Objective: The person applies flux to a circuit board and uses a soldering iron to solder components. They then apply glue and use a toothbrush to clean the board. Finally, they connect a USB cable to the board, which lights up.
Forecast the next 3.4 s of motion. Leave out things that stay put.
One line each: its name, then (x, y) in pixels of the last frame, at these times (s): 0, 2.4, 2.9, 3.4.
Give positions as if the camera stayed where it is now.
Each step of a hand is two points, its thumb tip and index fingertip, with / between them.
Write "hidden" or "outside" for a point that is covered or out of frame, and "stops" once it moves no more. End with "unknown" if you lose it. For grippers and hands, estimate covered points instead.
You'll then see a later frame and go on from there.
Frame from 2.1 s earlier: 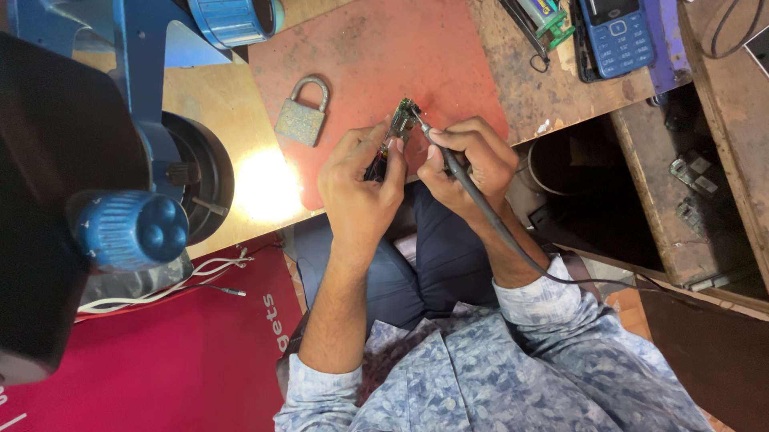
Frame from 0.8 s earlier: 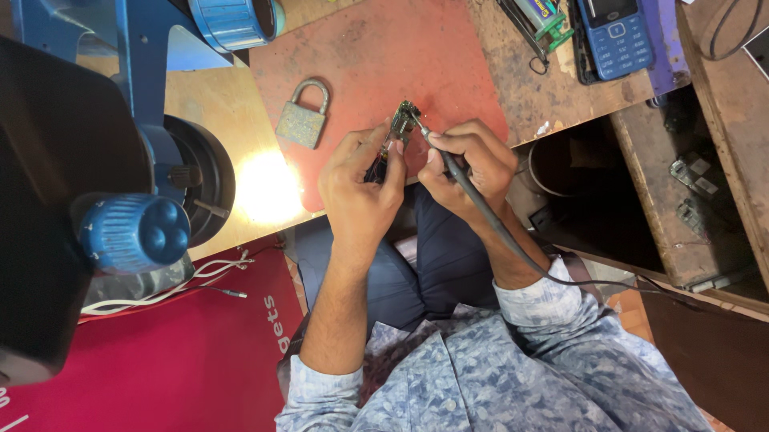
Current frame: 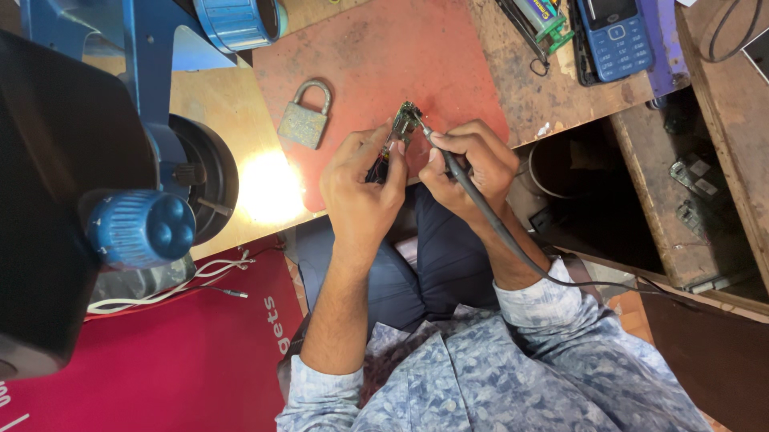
small green phone circuit board: (399, 131) (411, 120) (405, 118) (399, 119)
left hand: (395, 146)/(389, 124) (414, 136)/(403, 100) (408, 137)/(398, 99) (403, 133)/(392, 98)

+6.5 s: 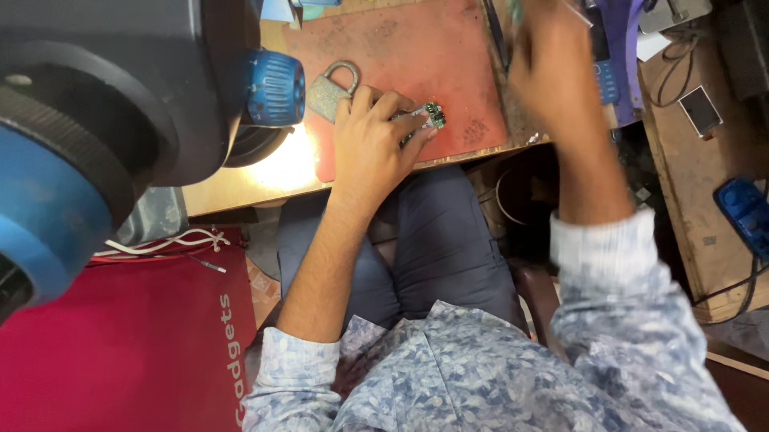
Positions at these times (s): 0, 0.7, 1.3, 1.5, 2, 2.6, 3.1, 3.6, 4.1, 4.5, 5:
teal toothbrush: (517, 14) (451, 129) (460, 137) (462, 142) (453, 123) (457, 129) (455, 122) (454, 130) (459, 140) (456, 126) (454, 123)
right hand: (518, 67)/(514, 55) (461, 166)/(451, 120) (470, 175)/(458, 124) (470, 174)/(459, 126) (466, 167)/(455, 122) (471, 171)/(460, 126) (470, 169)/(457, 122) (468, 175)/(457, 126) (469, 176)/(458, 129) (467, 173)/(459, 124) (467, 169)/(457, 122)

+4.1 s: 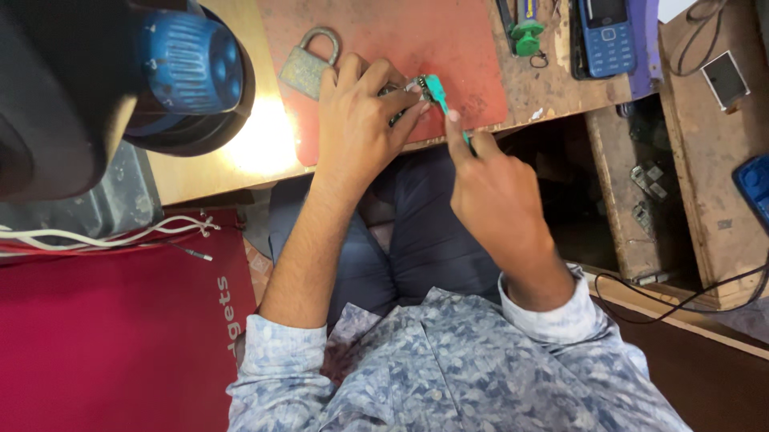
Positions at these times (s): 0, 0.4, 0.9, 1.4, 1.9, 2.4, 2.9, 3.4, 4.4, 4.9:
teal toothbrush: (455, 122) (452, 107) (449, 103) (449, 106) (447, 101) (449, 109) (442, 98) (446, 102) (448, 117) (456, 121)
right hand: (466, 162)/(454, 110) (463, 158)/(454, 105) (463, 155)/(452, 102) (465, 158)/(451, 105) (459, 146)/(448, 96) (462, 148)/(448, 99) (458, 147)/(446, 96) (463, 155)/(448, 102) (459, 154)/(446, 104) (467, 159)/(453, 112)

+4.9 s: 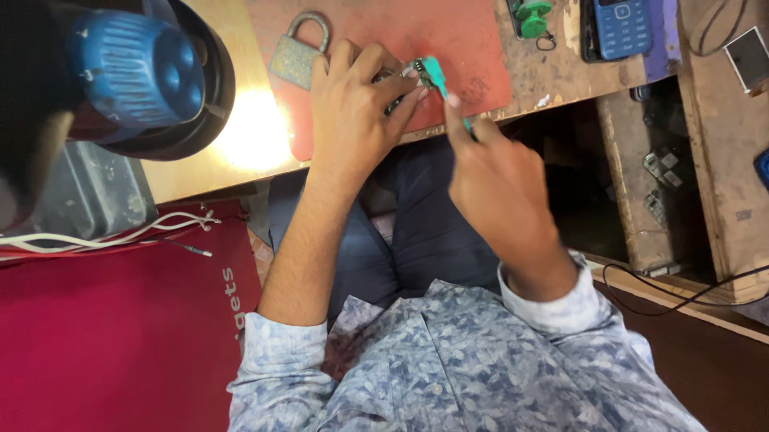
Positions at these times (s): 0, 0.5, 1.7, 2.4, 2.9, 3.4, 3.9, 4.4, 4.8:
small green phone circuit board: (407, 74) (410, 81) (478, 253) (485, 268) (491, 267) (467, 185) (461, 186) (468, 190) (433, 168)
teal toothbrush: (454, 104) hidden outside stops
left hand: (422, 94)/(412, 84) (413, 93)/(400, 63) (487, 263)/(472, 238) (494, 282)/(470, 258) (499, 279)/(484, 251) (471, 201)/(468, 177) (444, 174)/(467, 169) (459, 192)/(469, 166) (416, 158)/(424, 110)

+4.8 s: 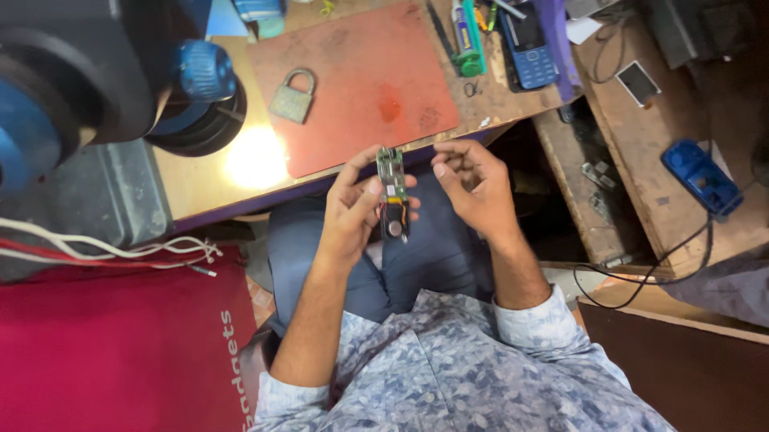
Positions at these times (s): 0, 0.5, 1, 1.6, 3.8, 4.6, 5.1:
small green phone circuit board: (393, 190) (356, 169) (365, 115) (357, 80) (418, 225) (407, 216) (416, 216)
left hand: (376, 182)/(380, 147) (344, 165)/(337, 125) (358, 112)/(352, 79) (346, 63)/(355, 50) (410, 217)/(428, 199) (402, 234)/(411, 195) (415, 235)/(419, 197)
right hand: (436, 168)/(436, 148) (421, 166)/(423, 142) (475, 191)/(484, 161) (687, 284)/(701, 260) (691, 236)/(724, 232) (403, 250)/(424, 200) (410, 245)/(424, 213)

